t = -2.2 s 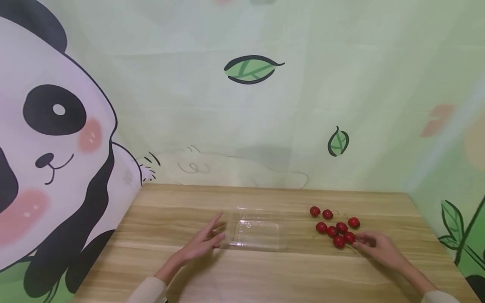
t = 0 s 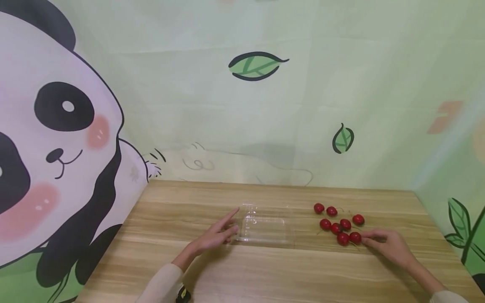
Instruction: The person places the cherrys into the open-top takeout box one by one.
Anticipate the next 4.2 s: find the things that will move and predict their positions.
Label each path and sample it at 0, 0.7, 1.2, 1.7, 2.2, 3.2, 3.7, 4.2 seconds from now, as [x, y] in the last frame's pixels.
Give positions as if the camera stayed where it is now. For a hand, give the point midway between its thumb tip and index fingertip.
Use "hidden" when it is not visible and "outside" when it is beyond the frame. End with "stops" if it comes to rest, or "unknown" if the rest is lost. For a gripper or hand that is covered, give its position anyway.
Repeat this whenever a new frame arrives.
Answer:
red cherry: [355, 238] [341, 233] [316, 230] [294, 225] [269, 223] [250, 234] stops
right hand: [348, 232] [335, 227] [313, 223] [293, 218] [270, 217] [252, 228] [255, 224] [272, 220]

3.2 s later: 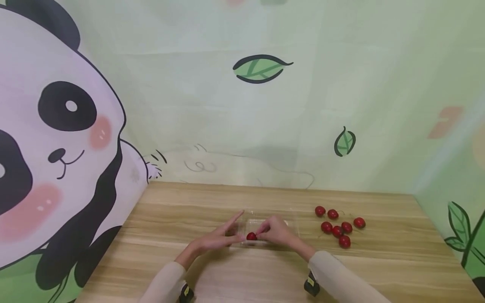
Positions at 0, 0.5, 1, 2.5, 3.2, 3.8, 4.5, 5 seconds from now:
red cherry: [345, 242] [345, 242] [345, 242] [345, 242] [345, 241] [345, 242] [330, 235] [305, 232]
right hand: [253, 230] [256, 226] [273, 222] [341, 234] [339, 237] [340, 237] [325, 231] [303, 226]

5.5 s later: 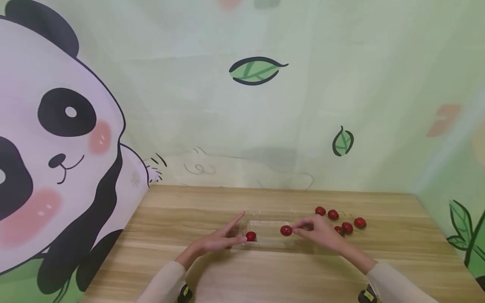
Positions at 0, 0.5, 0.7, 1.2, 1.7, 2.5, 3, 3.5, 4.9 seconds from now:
red cherry: [286, 231] [273, 230] [268, 232] [263, 236] stops
right hand: [286, 224] [274, 224] [270, 227] [265, 230] [262, 233] [291, 218] [337, 206] [352, 209] [352, 215]

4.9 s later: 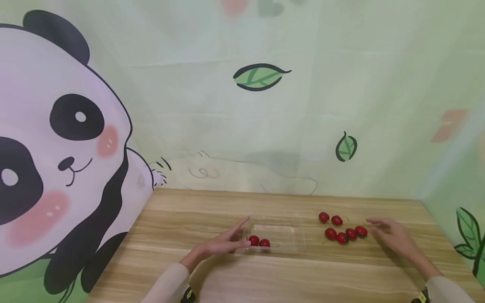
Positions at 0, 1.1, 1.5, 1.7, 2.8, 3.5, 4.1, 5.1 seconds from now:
red cherry: [361, 231] [361, 231] [363, 232] [359, 229] [291, 223] [266, 224] [256, 230] [257, 230]
right hand: [356, 220] [353, 227] [356, 227] [353, 225] [291, 220] [269, 220] [259, 225] [262, 221]

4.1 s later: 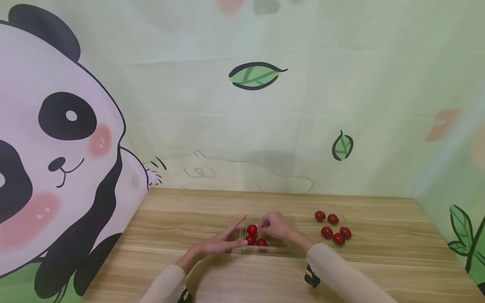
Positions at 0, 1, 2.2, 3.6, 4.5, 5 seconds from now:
red cherry: [346, 232] [346, 232] [346, 232] [345, 233] [345, 231] [328, 227]
right hand: [256, 224] [259, 221] [329, 219] [339, 230] [340, 227] [325, 222]

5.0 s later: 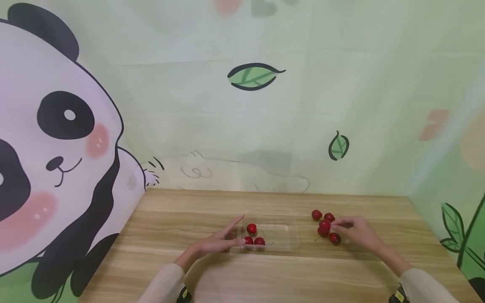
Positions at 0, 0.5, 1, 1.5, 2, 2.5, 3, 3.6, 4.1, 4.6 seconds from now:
red cherry: [325, 226] [295, 221] [267, 223] [258, 230] [258, 232] stops
right hand: [321, 221] [295, 217] [270, 218] [260, 224] [260, 225] [260, 226] [274, 215] [316, 203] [323, 210] [325, 212]

